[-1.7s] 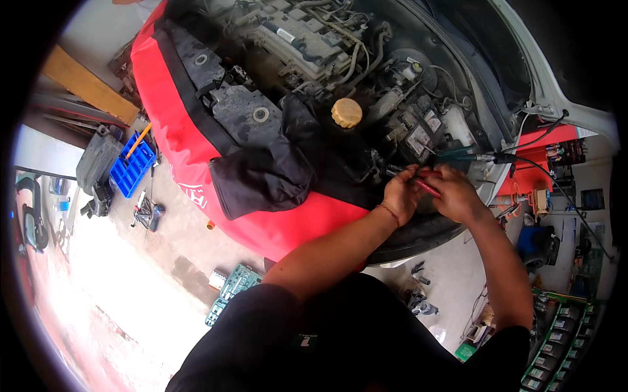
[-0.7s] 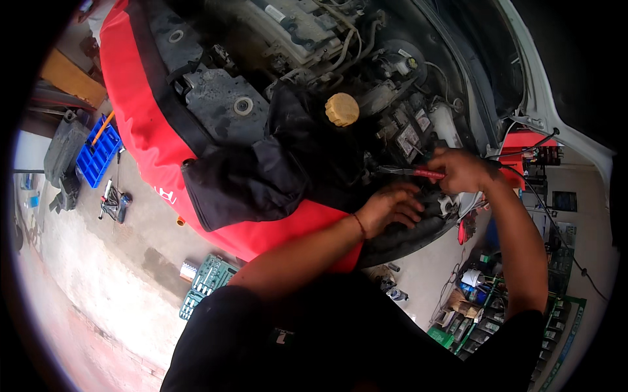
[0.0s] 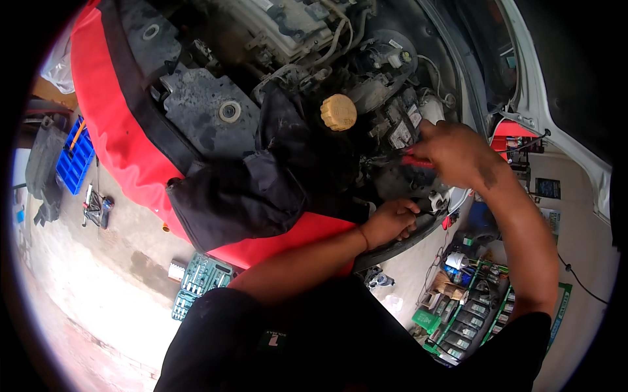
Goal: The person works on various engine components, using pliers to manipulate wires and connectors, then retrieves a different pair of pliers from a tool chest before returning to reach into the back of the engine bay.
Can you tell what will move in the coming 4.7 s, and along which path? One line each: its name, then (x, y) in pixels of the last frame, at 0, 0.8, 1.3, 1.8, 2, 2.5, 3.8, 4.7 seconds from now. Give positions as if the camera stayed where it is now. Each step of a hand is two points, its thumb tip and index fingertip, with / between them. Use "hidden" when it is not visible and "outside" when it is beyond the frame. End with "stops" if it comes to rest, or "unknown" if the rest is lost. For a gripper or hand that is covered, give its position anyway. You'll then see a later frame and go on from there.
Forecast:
red-handled pliers: (402, 157) (403, 159) (402, 157) (402, 157) (402, 161) (431, 187) (421, 247) (355, 258)
left hand: (413, 217)/(417, 214) (413, 215)/(417, 211) (413, 214)/(418, 210) (412, 214)/(417, 209) (413, 215)/(418, 211) (410, 215)/(415, 211) (257, 207)/(264, 170) (219, 217)/(220, 169)
right hand: (439, 162)/(417, 153) (442, 160)/(418, 155) (442, 154)/(423, 154) (442, 162)/(419, 150) (439, 169)/(422, 159) (466, 206)/(459, 201) (366, 262)/(363, 244) (278, 235)/(287, 218)

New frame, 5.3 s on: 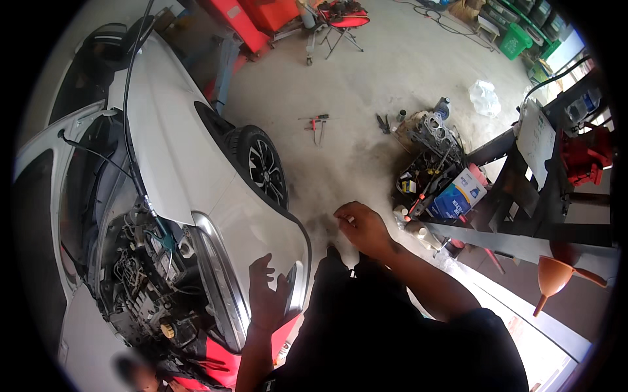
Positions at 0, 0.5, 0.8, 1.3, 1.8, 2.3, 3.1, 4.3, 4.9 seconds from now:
left hand: (281, 278)/(270, 258) (301, 187)/(295, 189) (314, 60)/(311, 62) (355, 16)/(354, 20) outside outside outside outside outside
right hand: (343, 221)/(340, 216) (420, 97)/(421, 100) (459, 99)/(457, 100) outside outside outside outside outside outside

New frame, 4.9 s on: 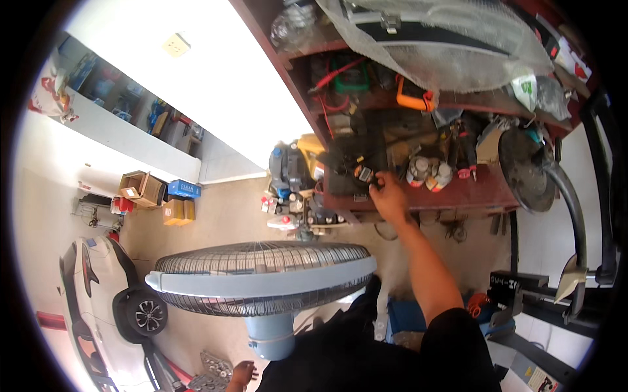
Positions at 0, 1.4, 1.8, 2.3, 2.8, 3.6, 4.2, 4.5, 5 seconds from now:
left hand: (252, 365)/(253, 362) (249, 369)/(250, 365) (248, 366)/(251, 363) (239, 365)/(241, 362) (236, 344)/(238, 340) (246, 363)/(247, 364) unknown
right hand: (375, 185)/(381, 175) (426, 203)/(432, 194) (437, 202)/(440, 196) (437, 209)/(438, 204) (396, 265)/(399, 258) (389, 135)/(390, 132) (387, 118)/(382, 118) (383, 133)/(385, 127) (418, 198)/(418, 193)

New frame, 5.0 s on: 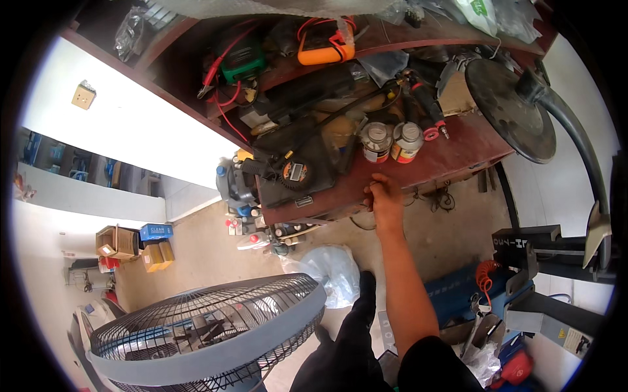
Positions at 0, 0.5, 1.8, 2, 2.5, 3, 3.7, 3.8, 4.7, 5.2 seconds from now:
right hand: (374, 184)/(373, 177) (360, 207)/(360, 200) (266, 390)/(267, 385) outside outside outside outside outside outside outside

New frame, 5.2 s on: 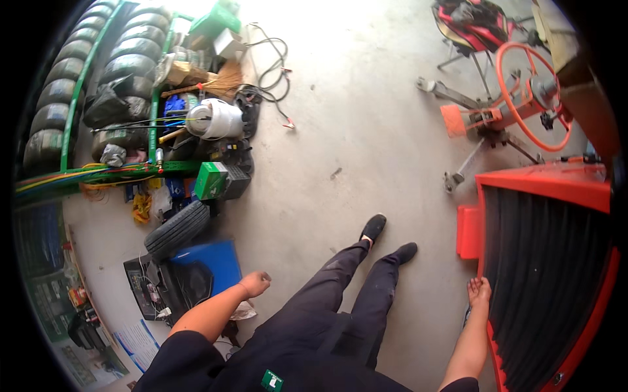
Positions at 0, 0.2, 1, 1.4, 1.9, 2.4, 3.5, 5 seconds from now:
black drawer with hammers and scissors: (490, 269) (490, 269) (462, 244) (439, 253) (440, 251) (439, 247) (439, 250) hidden
left hand: (267, 283)/(268, 280) (262, 303)/(264, 302) (266, 296)/(267, 296) (265, 290)/(266, 290) (267, 284)/(268, 283) (277, 285)/(278, 285) (282, 280)/(284, 281) (283, 277)/(285, 276)
right hand: (482, 276)/(478, 276) (481, 260)/(477, 261) (449, 274)/(442, 272) (416, 281)/(410, 278) (414, 280)/(401, 280) (396, 288)/(395, 289) (401, 286)/(398, 291) (429, 309)/(421, 305)

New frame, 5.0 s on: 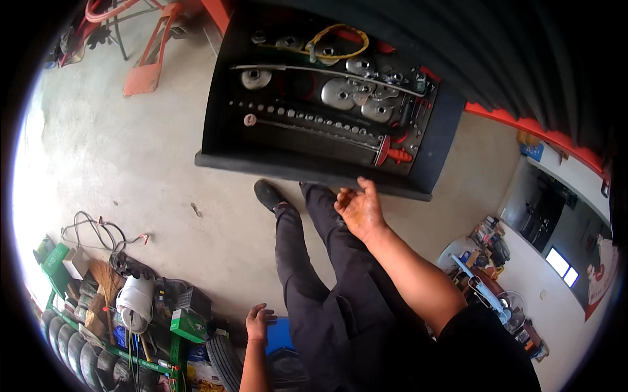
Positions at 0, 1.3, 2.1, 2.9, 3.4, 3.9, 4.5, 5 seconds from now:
black drawer with filter cups and torque wrench: (326, 113) (329, 117) hidden (321, 63) (318, 54) hidden hidden hidden
black drawer with bit sockets and pry tools: hidden (372, 43) (334, 118) (349, 41) (346, 35) hidden hidden hidden
black drawer with screwdrivers and pliers: hidden hidden hidden hidden (382, 18) (377, 79) (367, 134) (388, 134)
left hand: (263, 310)/(265, 305) (294, 185)/(304, 158) (261, 200)/(276, 185) (242, 260)/(243, 253) (278, 303)/(276, 294) (266, 320)/(264, 311) (217, 336)/(215, 324) (214, 353)/(209, 340)
right hand: (362, 179)/(352, 186) (414, 58)/(404, 51) (358, 215)/(340, 219) (407, 92)/(394, 88) (397, 64)/(388, 70) (388, 135)/(379, 136) (328, 226)/(332, 237) (370, 191)/(360, 198)

